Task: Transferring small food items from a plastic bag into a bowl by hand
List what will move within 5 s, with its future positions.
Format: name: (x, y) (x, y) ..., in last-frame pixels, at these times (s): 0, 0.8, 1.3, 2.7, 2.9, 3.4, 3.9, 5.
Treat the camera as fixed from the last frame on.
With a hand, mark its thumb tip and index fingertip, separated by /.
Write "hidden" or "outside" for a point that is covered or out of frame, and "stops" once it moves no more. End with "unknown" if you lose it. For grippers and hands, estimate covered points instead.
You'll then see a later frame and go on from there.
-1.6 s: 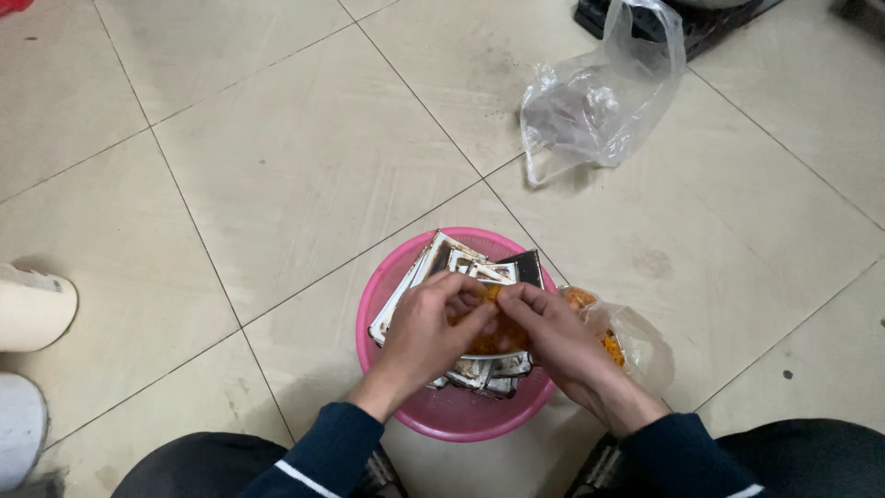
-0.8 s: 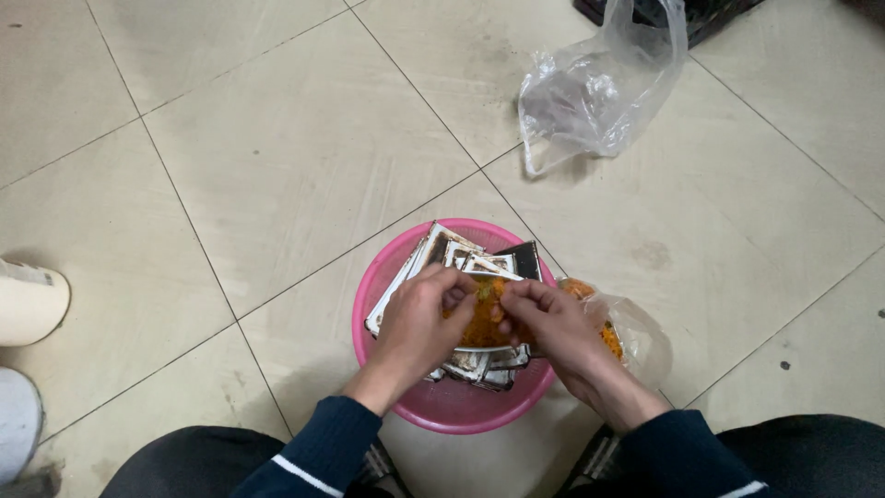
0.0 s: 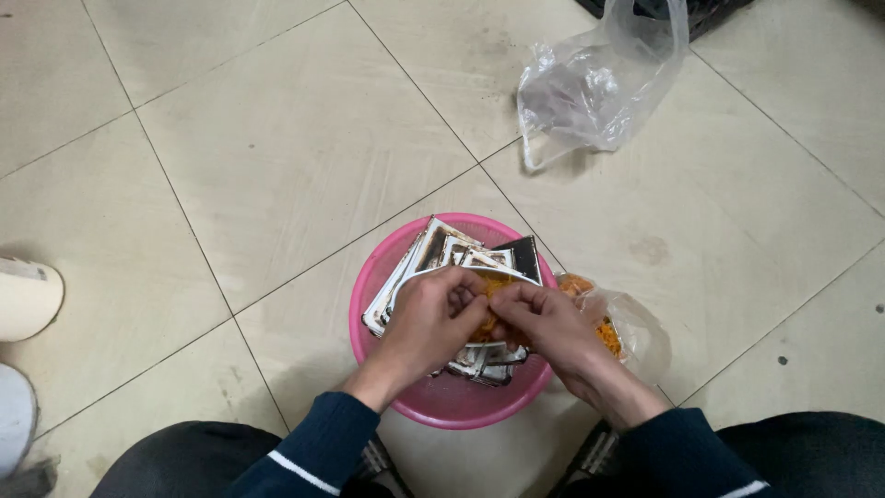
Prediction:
handful of orange food strands: (491, 296) (515, 324) (518, 317) (518, 305) (505, 291) (499, 291) (504, 291) (507, 289)
left hand: (485, 310)/(483, 300) (470, 289)/(475, 285) (476, 291)/(483, 288) (485, 297)/(482, 296) (492, 294)/(487, 286) (486, 303)/(485, 299) stops
right hand: (494, 304)/(490, 309) (504, 298)/(495, 308) (516, 289)/(491, 290) (516, 288)/(513, 298) (506, 291)/(503, 301) (503, 290)/(498, 310) (513, 280)/(504, 297) (512, 282)/(506, 290)

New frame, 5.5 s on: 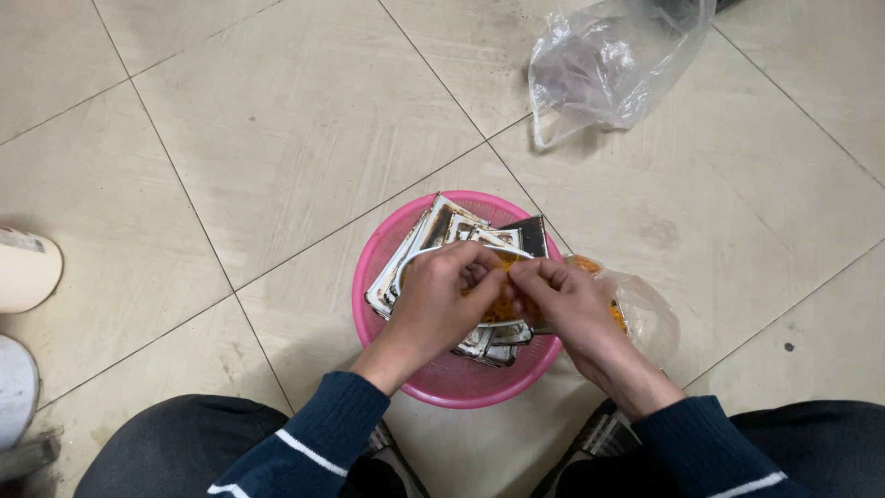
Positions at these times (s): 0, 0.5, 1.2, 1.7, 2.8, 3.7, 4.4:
handful of orange food strands: (507, 271) (503, 270) (498, 273) (507, 270) (504, 269) (536, 271) (510, 272)
left hand: (499, 282)/(497, 273) (498, 278)/(497, 273) (488, 287)/(485, 288) (492, 278)/(490, 277) (494, 285)/(502, 267) (499, 277)/(489, 275) (500, 278)/(501, 272)
right hand: (515, 271)/(502, 279) (509, 273)/(497, 281) (497, 277)/(493, 290) (516, 271)/(506, 278) (511, 275)/(505, 277) (545, 253)/(531, 261) (516, 272)/(505, 276)

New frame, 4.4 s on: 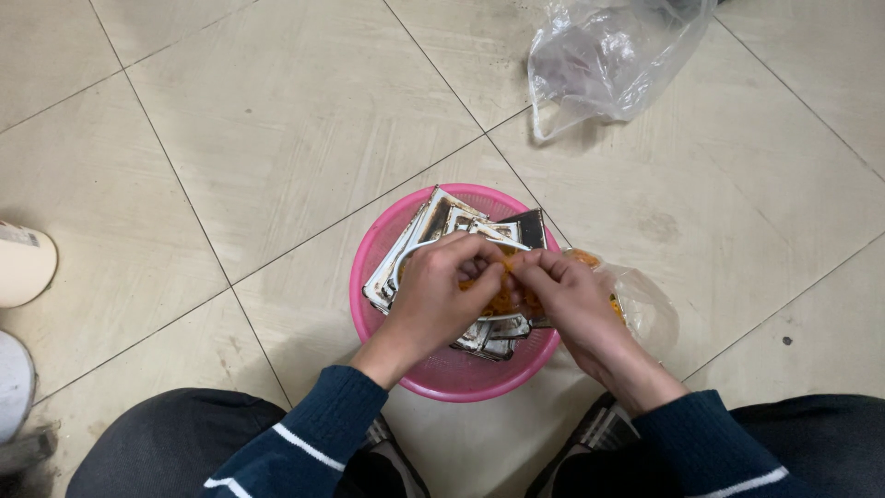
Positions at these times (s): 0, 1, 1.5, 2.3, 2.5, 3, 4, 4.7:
left hand: (499, 273)/(500, 267) (482, 260)/(487, 264) (498, 275)/(491, 272) (491, 271)/(488, 273) (494, 274)/(489, 275) (494, 272)/(488, 276) (476, 248)/(483, 257) (475, 262)/(482, 257)

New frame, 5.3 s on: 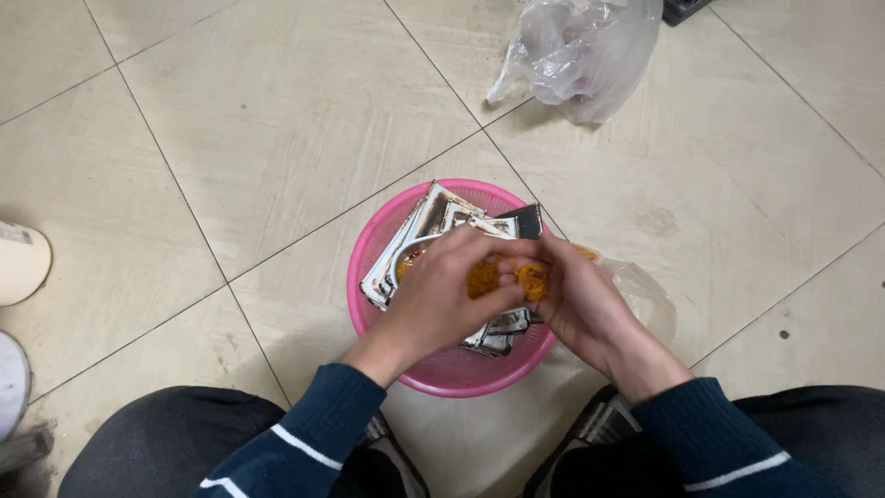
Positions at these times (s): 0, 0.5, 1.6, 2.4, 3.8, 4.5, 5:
handful of orange food strands: (531, 281) (520, 290) (524, 288) (515, 270) (503, 266) (531, 254) (530, 251)
left hand: (518, 292)/(515, 257) (487, 279)/(496, 267) (504, 293)/(515, 266) (487, 262)/(483, 260) (496, 268)/(487, 261) (467, 222)/(471, 225) (460, 229)/(464, 230)
right hand: (551, 227)/(510, 247) (512, 267)/(501, 250) (529, 252)/(508, 242) (517, 253)/(507, 252) (499, 263)/(492, 266) (537, 246)/(524, 251) (543, 243)/(528, 246)

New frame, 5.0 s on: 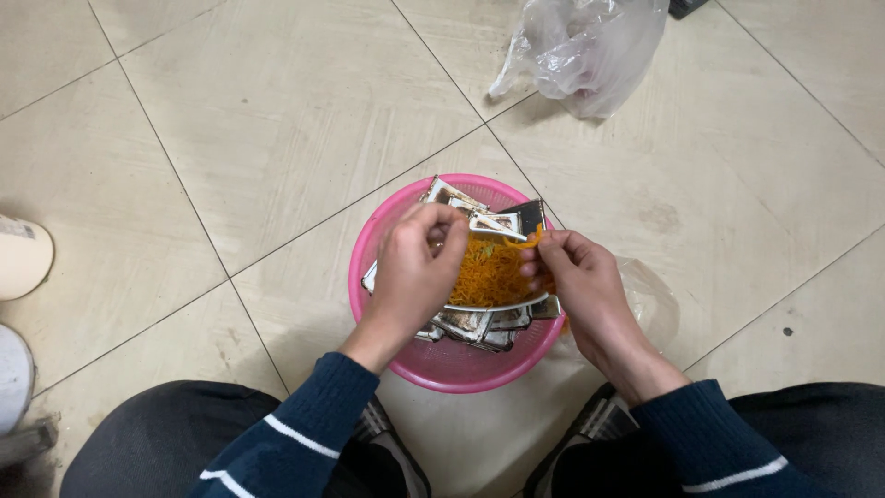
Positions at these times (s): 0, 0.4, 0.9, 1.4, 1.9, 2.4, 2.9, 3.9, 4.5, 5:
handful of orange food strands: (534, 249) (527, 266) (506, 257) (503, 257) (507, 253) (558, 263) (583, 255) (500, 250) (515, 249) (524, 247)
left hand: (463, 227)/(467, 228) (480, 265)/(471, 262) (493, 263)/(491, 260) (496, 262)/(492, 260) (496, 256)/(490, 260) (463, 223)/(465, 227) (455, 217)/(459, 223) (489, 244)/(492, 250) (493, 248)/(494, 249) (481, 234)/(486, 246)
right hand: (547, 241)/(532, 244) (533, 246)/(518, 249) (509, 255)/(504, 254) (510, 269)/(504, 267) (516, 251)/(508, 259) (564, 237)/(553, 240) (599, 229)/(591, 232) (502, 264)/(497, 260) (524, 253)/(515, 257) (524, 248)/(523, 248)

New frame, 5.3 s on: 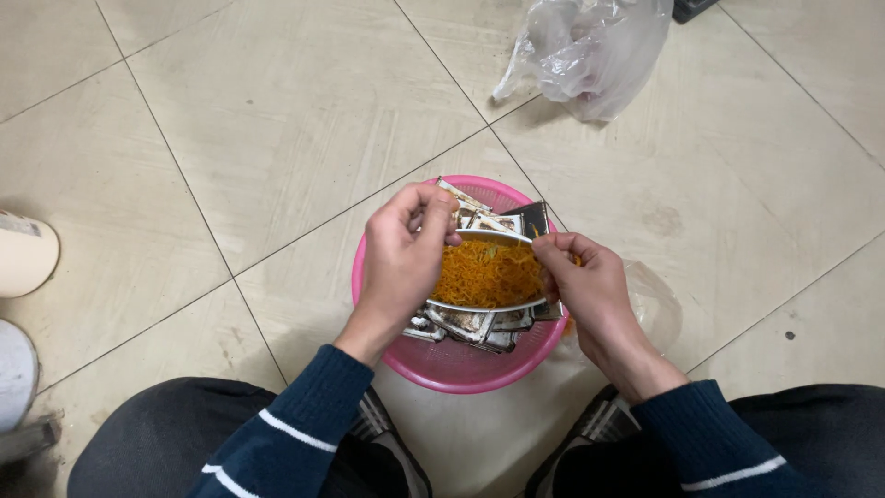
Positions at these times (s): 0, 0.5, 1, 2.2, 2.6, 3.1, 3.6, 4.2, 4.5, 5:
handful of orange food strands: (539, 245) (542, 247) (523, 270) (512, 265) (505, 250) (504, 254) (503, 253) (512, 254) (543, 241) (543, 241)
left hand: (446, 196)/(463, 205) (475, 245)/(478, 241) (529, 289)/(522, 275) (491, 245)/(495, 243) (489, 243)/(489, 242) (501, 258)/(495, 258) (500, 264)/(494, 263) (506, 258)/(503, 258) (489, 247)/(486, 248) (476, 233)/(481, 241)
right hand: (537, 246)/(534, 249) (539, 235)/(536, 246) (575, 212)/(509, 223) (511, 252)/(504, 259) (504, 253)/(503, 254) (502, 261)/(502, 254) (507, 262)/(503, 257) (521, 247)/(515, 255) (549, 234)/(539, 241) (549, 230)/(540, 239)

